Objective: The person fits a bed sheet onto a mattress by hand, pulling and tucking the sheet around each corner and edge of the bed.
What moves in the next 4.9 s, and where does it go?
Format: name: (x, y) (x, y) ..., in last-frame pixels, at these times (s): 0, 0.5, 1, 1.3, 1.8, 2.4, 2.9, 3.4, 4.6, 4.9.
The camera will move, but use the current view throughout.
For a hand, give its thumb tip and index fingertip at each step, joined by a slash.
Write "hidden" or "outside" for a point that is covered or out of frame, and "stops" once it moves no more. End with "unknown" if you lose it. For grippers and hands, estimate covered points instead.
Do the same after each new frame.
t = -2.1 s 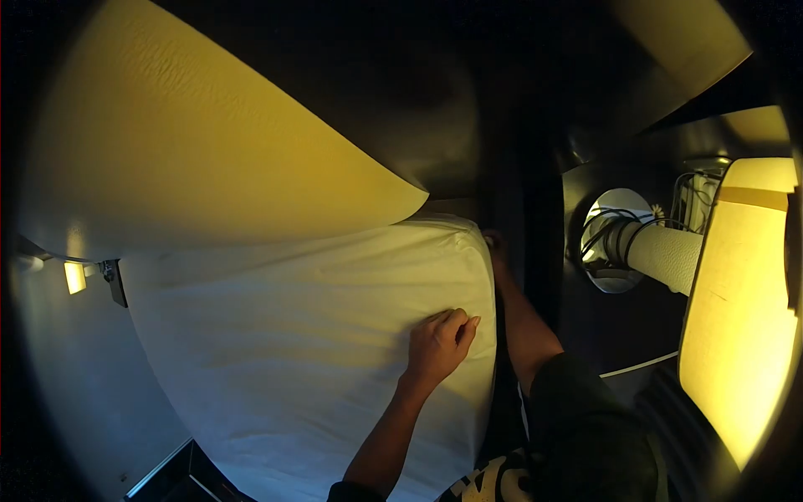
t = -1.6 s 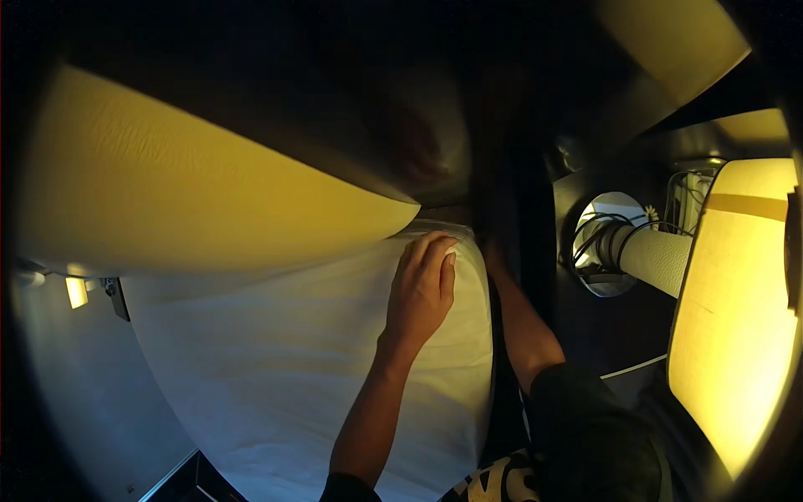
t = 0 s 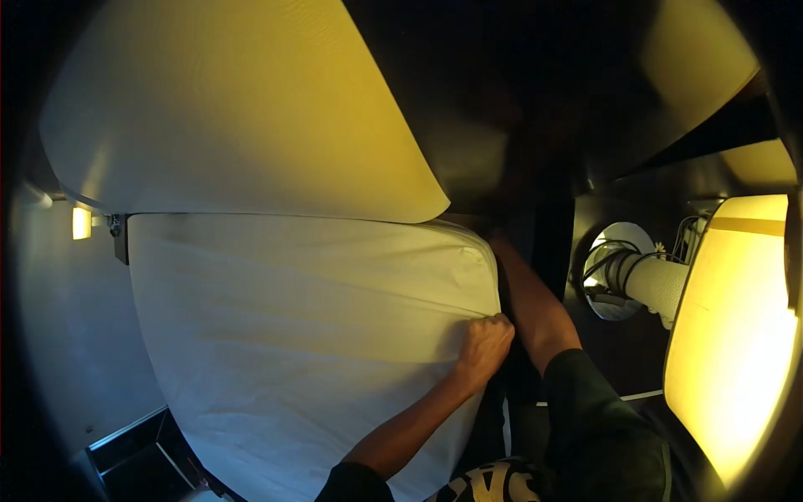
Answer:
white bed sheet: (314, 333) (311, 333) (302, 327) (296, 329) (297, 328) (309, 336) (311, 335) (309, 336) (293, 333) (291, 329)
left hand: (498, 330)/(495, 332) (472, 282)/(464, 277) (492, 258)/(480, 240) (491, 242)/(478, 234) (489, 237)/(476, 234) (490, 339)/(481, 337) (492, 350)/(490, 349) (500, 349)/(487, 353) (487, 228)/(478, 226) (490, 244)/(472, 238)
right hand: (474, 235)/(478, 234) (474, 233)/(471, 237) (469, 235)/(461, 239) (472, 239)/(464, 241) (471, 245)/(468, 247) (483, 254)/(479, 257) (484, 252)/(487, 254) (492, 263)/(487, 262) (489, 249)/(496, 243) (480, 254)/(481, 251)

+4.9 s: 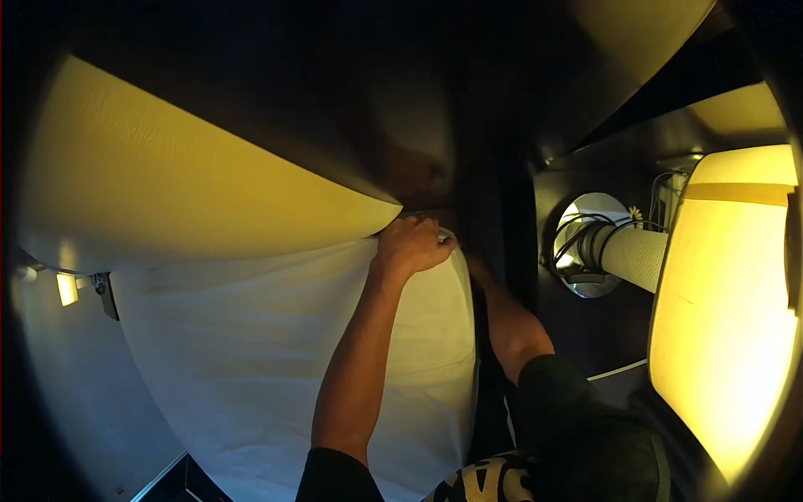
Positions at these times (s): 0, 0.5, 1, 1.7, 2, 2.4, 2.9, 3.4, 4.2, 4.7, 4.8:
white bed sheet: (276, 358) (280, 359) (282, 360) (281, 358) (285, 358) (289, 356) (293, 356) (295, 352) (302, 356) stops
left hand: (450, 242)/(431, 237) (447, 243)/(430, 235) (448, 243)/(430, 235) (454, 240)/(431, 246) (447, 242)/(430, 244) (445, 244)/(428, 242) (448, 250)/(430, 248) (445, 247)/(430, 246) (466, 321)/(459, 321) (474, 327)/(473, 328) (474, 328)/(473, 328)
right hand: (451, 246)/(452, 242) (455, 248)/(448, 247) (458, 240)/(462, 238) (455, 251)/(447, 253) (460, 240)/(444, 247) (450, 229)/(430, 239) (453, 237)/(438, 243) (450, 233)/(440, 236) (470, 251)/(461, 254) (455, 240)/(449, 242) (452, 240)/(446, 242)

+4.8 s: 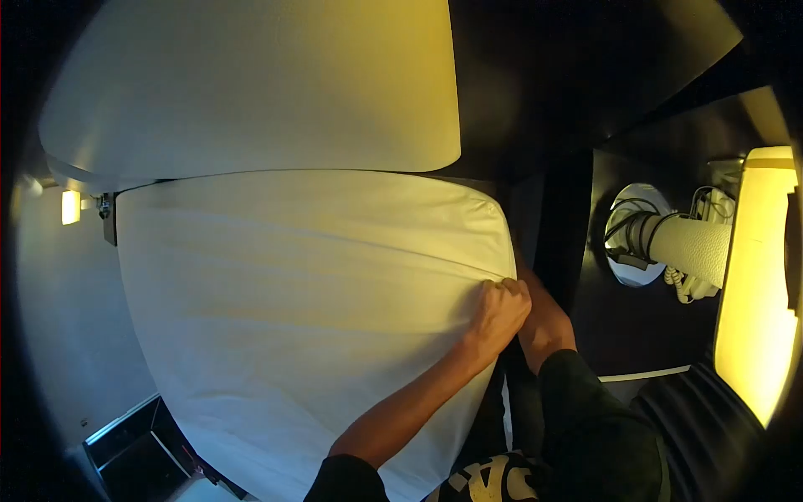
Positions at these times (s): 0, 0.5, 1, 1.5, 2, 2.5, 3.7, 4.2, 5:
white bed sheet: (309, 304) (310, 303) (312, 305) (301, 307) (299, 315) (294, 319) (276, 324) (283, 321) (286, 305)
left hand: (510, 298)/(510, 297) (515, 301)/(513, 297) (502, 326)/(499, 325) (507, 332)/(503, 334) (502, 330)/(499, 334) (512, 328)/(503, 330) (503, 349)/(500, 348) (485, 327)/(471, 323) (513, 286)/(499, 244)
right hand: (485, 218)/(478, 219) (487, 211)/(489, 209) (483, 217)/(487, 215) (494, 212)/(489, 218) (497, 212)/(496, 222) (503, 212)/(500, 222) (502, 213)/(500, 219) (490, 198)/(472, 208) (484, 201)/(470, 209)

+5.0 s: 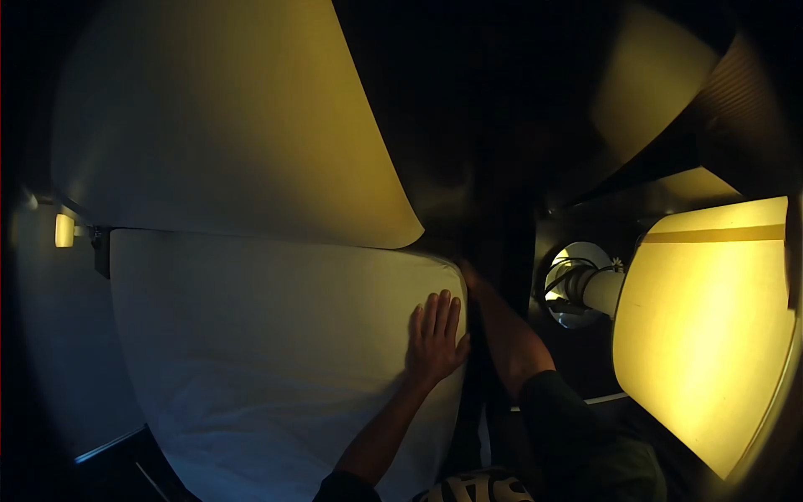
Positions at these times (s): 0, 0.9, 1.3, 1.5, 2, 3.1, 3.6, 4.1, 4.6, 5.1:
white bed sheet: (282, 351) (291, 344) (299, 345) (297, 348) (295, 366) (299, 413) (279, 460) (287, 466) (292, 473) (309, 477)
right hand: (449, 259)/(437, 266) (450, 253)/(444, 259) (444, 255)/(433, 259) (451, 265)/(438, 272) (476, 303)/(460, 309) (466, 366)/(462, 373) (452, 410)/(461, 414) (439, 448)/(449, 448) (443, 453)/(452, 454) (440, 467)/(451, 466)

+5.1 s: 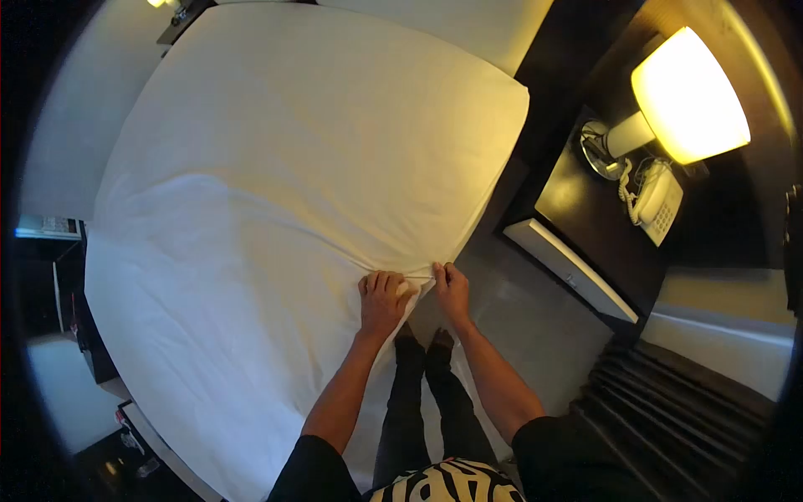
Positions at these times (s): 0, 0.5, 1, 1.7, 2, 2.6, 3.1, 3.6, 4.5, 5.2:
white bed sheet: (282, 201) (299, 206) (272, 232) (200, 302) (209, 299) (208, 331) (204, 358) (202, 401) (204, 450) (204, 475)
left hand: (409, 289)/(403, 283) (407, 308)/(403, 307) (350, 333)/(346, 325) (306, 368)/(301, 360) (312, 370)/(308, 365) (299, 395)/(292, 390) (286, 408)/(282, 405) (281, 444)/(268, 438) (256, 490)/(256, 487) outside
right hand: (436, 265)/(441, 280) (417, 302)/(414, 314) (391, 314)/(403, 325) (335, 369)/(343, 361) (344, 367)/(346, 363) (317, 400)/(318, 397) (326, 403)/(328, 398) (293, 438)/(294, 433) (266, 489)/(265, 484) (253, 499)/(252, 497)

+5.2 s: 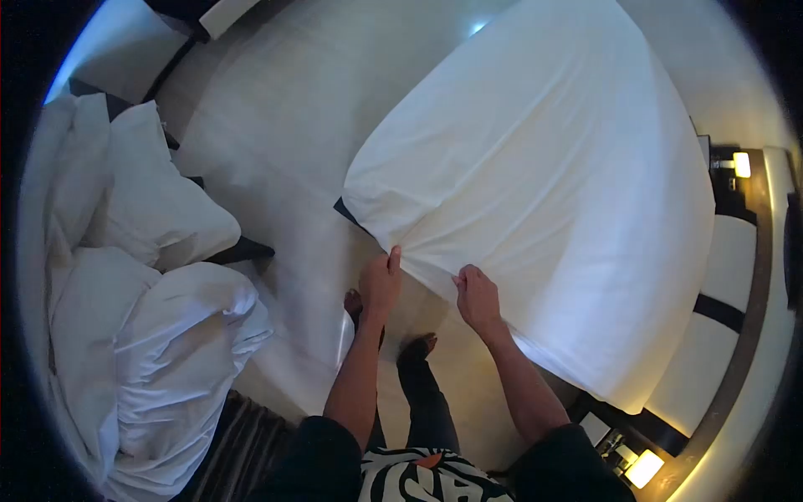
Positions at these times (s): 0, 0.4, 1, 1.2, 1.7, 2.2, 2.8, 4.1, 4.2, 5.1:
white bed sheet: (552, 201) (517, 179) (490, 150) (492, 146) (452, 179) (431, 158) (400, 153) (422, 166) (432, 167) (464, 170)
left hand: (408, 247)/(392, 268) (344, 207)/(351, 227) (340, 197)/(344, 208) (345, 222)/(353, 228) (362, 221)/(366, 224) (363, 222)/(370, 233) (348, 205)/(348, 211) (348, 216)/(356, 223) (352, 222)/(360, 229) (352, 226)/(353, 227)
right hand: (459, 276)/(466, 277) (408, 251)/(420, 240) (342, 184)/(344, 177) (344, 166)/(347, 156) (340, 180)/(348, 174) (340, 176)/(346, 172) (348, 173)/(346, 168) (338, 179)/(341, 173) (336, 177)/(338, 170) (357, 171)/(354, 169)

